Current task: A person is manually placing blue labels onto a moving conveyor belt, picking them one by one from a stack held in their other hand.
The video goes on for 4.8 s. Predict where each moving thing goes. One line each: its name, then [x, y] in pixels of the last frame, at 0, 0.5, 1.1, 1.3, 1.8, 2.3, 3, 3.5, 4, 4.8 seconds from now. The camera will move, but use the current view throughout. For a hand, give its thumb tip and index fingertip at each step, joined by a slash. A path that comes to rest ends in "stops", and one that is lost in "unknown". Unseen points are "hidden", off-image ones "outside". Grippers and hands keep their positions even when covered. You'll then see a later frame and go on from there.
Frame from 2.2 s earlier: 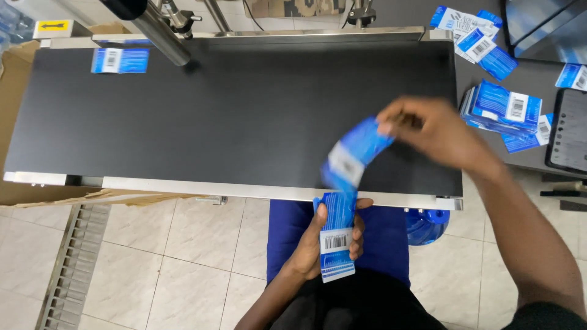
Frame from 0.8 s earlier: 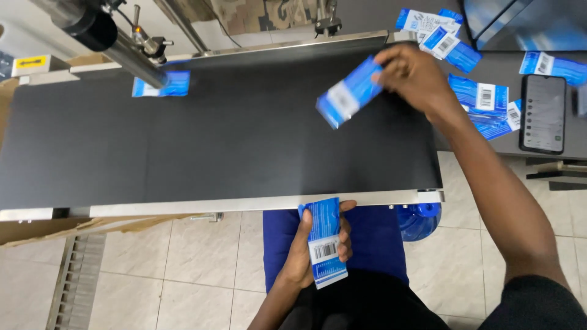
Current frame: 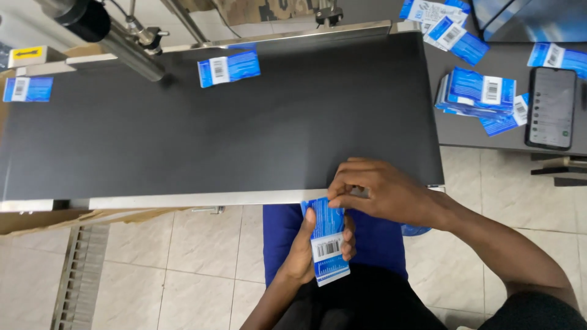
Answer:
stack of blue labels: [327, 242] [324, 251] [317, 247] [319, 245] [339, 250] [326, 240] [336, 240] [334, 259] [321, 245] [331, 256]
blue barcode label: hidden [329, 200] [364, 56] [335, 53] [335, 53] [335, 53] [335, 53] hidden hidden hidden
blue barcode label: hidden hidden [318, 196] [321, 195] [352, 204] [357, 66] [250, 64] [250, 64] [250, 64] hidden
blue barcode label: hidden hidden hidden hidden hidden hidden hidden [338, 226] [353, 58] [201, 68]
left hand: [310, 209]/[347, 223] [308, 209]/[355, 200] [298, 207]/[346, 195] [301, 204]/[348, 193] [326, 209]/[370, 205] [311, 208]/[356, 199] [322, 208]/[366, 202] [326, 217]/[373, 211] [306, 212]/[353, 202] [317, 213]/[365, 206]
right hand: [331, 203]/[335, 205] [340, 173]/[339, 167] [385, 50]/[399, 27] [383, 77]/[391, 59] [358, 188]/[352, 175] [373, 56]/[382, 38] [374, 194]/[365, 172] [356, 190]/[339, 191] [384, 49]/[387, 35] [340, 185]/[339, 186]

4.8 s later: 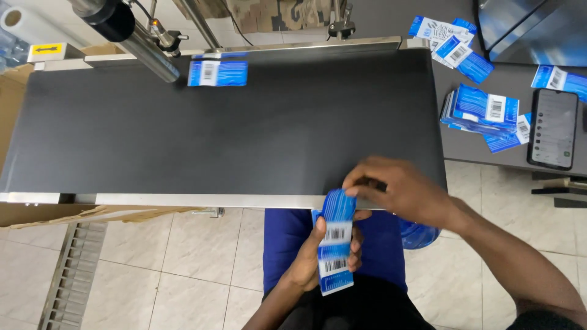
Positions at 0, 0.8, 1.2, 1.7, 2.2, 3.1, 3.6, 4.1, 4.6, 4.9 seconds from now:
stack of blue labels: [334, 262] [335, 244] [337, 251] [332, 244] [336, 253] [336, 246] [334, 251] [332, 242] [338, 250] [337, 243]
blue barcode label: [338, 223] [302, 66] [302, 66] [302, 66] [302, 66] hidden hidden hidden hidden hidden
blue barcode label: hidden hidden [344, 202] [360, 63] [360, 63] [360, 63] [360, 63] hidden hidden hidden
blue barcode label: hidden hidden hidden hidden [341, 229] [306, 64] [306, 64] [306, 64] [306, 64] hidden
blue barcode label: hidden hidden hidden hidden hidden hidden [345, 176] [340, 63] stops
left hand: [322, 219]/[369, 215] [321, 212]/[359, 209] [324, 214]/[369, 209] [319, 211]/[365, 206] [323, 214]/[357, 223] [325, 213]/[356, 226] [322, 214]/[366, 209] [320, 209]/[364, 205] [327, 215]/[357, 232] [326, 216]/[358, 230]
right hand: [347, 192]/[345, 193] [353, 204]/[346, 183] [355, 171]/[354, 172] [409, 79]/[414, 70] [342, 202]/[345, 205] [347, 211]/[341, 193] [357, 140]/[354, 141] [377, 144]/[373, 133] [346, 212]/[343, 210] [349, 197]/[342, 204]

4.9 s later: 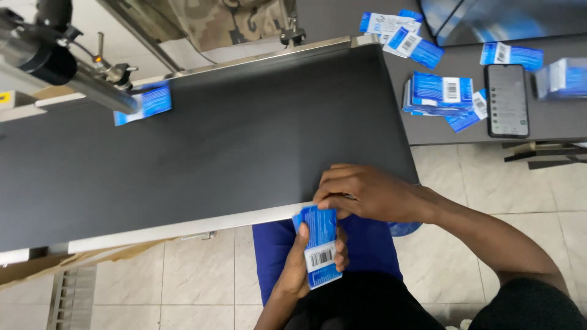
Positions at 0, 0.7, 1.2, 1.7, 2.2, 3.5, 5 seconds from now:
stack of blue labels: [319, 249] [320, 255] [315, 246] [310, 240] [315, 256] [315, 254] [323, 255]
blue barcode label: hidden [322, 234] [326, 165] [287, 76] [287, 76] [287, 76] hidden
blue barcode label: hidden hidden hidden hidden [315, 234] [231, 90] hidden
blue barcode label: hidden hidden hidden hidden hidden [313, 240] [199, 94]
left hand: [304, 225]/[339, 233] [304, 225]/[345, 221] [300, 228]/[344, 214] [292, 222]/[337, 207] [301, 228]/[337, 226] [300, 224]/[335, 232] [308, 228]/[353, 218]
right hand: [320, 204]/[317, 211] [325, 209]/[334, 208] [340, 140]/[333, 130] [346, 114]/[345, 101] [316, 214]/[312, 211] [317, 213]/[320, 205] [332, 208]/[329, 206]

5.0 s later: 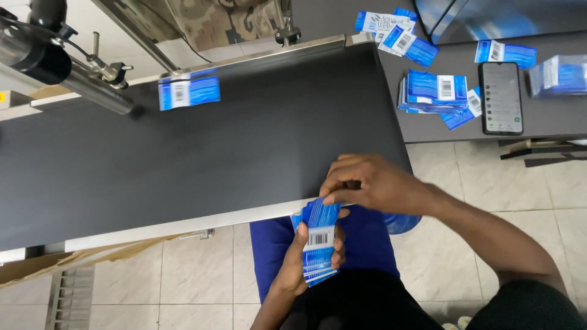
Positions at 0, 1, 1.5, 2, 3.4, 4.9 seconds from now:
stack of blue labels: [317, 251] [307, 237] [308, 251] [301, 241] [312, 239] [309, 238]
blue barcode label: [320, 229] [269, 72] [269, 72] [269, 72] hidden hidden
blue barcode label: hidden hidden [310, 220] [312, 63] [312, 63] hidden
left hand: [302, 224]/[347, 214] [290, 216]/[332, 204] [293, 226]/[335, 213] [283, 222]/[327, 206] [295, 217]/[340, 204] [294, 220]/[336, 206]
right hand: [324, 204]/[323, 202] [327, 146]/[323, 129] [325, 197]/[319, 188] [347, 76]/[351, 55] [339, 111]/[335, 103] [375, 80]/[373, 71]

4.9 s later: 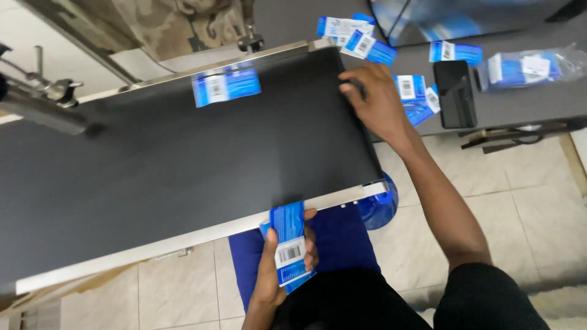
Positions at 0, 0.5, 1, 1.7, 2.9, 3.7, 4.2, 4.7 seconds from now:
stack of blue labels: [289, 248] [304, 242] [305, 255] [293, 253] [292, 249] [290, 253] [289, 248] [293, 248]
blue barcode label: hidden hidden [307, 244] [292, 71] [51, 133] [51, 133] hidden hidden
blue barcode label: hidden hidden hidden [295, 230] [299, 73] [131, 118] stops
blue barcode label: hidden hidden hidden hidden hidden [287, 238] [289, 79] [181, 103]
left hand: [272, 231]/[314, 212] [288, 222]/[330, 208] [294, 230]/[325, 240] [278, 233]/[318, 215] [275, 228]/[317, 211] [275, 227]/[314, 222] [272, 228]/[313, 208] [278, 224]/[312, 219]
right hand: [344, 86]/[341, 78] [459, 121]/[463, 112] [315, 215]/[313, 209] [322, 65]/[326, 52] [324, 73]/[333, 44] [291, 207]/[289, 202] [317, 71]/[323, 52] [293, 210]/[288, 198]

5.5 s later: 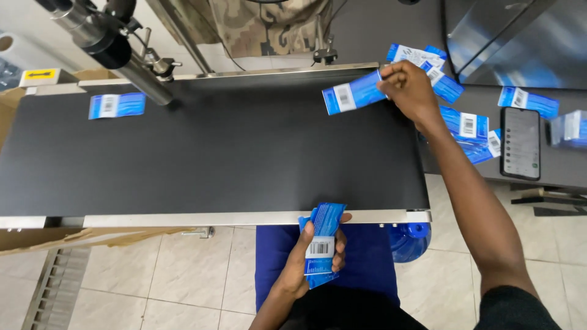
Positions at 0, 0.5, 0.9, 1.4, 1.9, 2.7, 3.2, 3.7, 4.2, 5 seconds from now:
stack of blue labels: [322, 247] [324, 243] [326, 254] [324, 244] [327, 252] [321, 245] [328, 257] [324, 247] [330, 254] [321, 250]
blue barcode label: [354, 93] [278, 90] [278, 90] [278, 90] [278, 90] hidden hidden hidden hidden hidden
blue barcode label: hidden [325, 232] [334, 215] [353, 85] [353, 85] [353, 85] [353, 85] hidden hidden hidden
blue barcode label: hidden hidden hidden hidden [329, 239] [311, 88] [311, 88] [311, 88] [311, 88] hidden
blue barcode label: hidden hidden hidden hidden hidden hidden [330, 240] [361, 87] [277, 94] [277, 94]
blue barcode label: hidden hidden hidden hidden hidden hidden hidden hidden [330, 246] [326, 90]
left hand: [310, 224]/[349, 217] [312, 219]/[352, 212] [315, 225]/[354, 217] [312, 221]/[351, 214] [315, 223]/[346, 239] [302, 216]/[349, 212] [311, 223]/[360, 224] [306, 219]/[353, 217] [313, 221]/[350, 234] [305, 220]/[352, 219]
right hand: [378, 83]/[382, 76] [336, 195]/[333, 178] [342, 195]/[339, 187] [388, 82]/[397, 69] [333, 215]/[333, 212] [353, 160]/[351, 151] [337, 209]/[334, 209] [386, 84]/[394, 75] [332, 220]/[331, 215] [369, 117]/[370, 103]

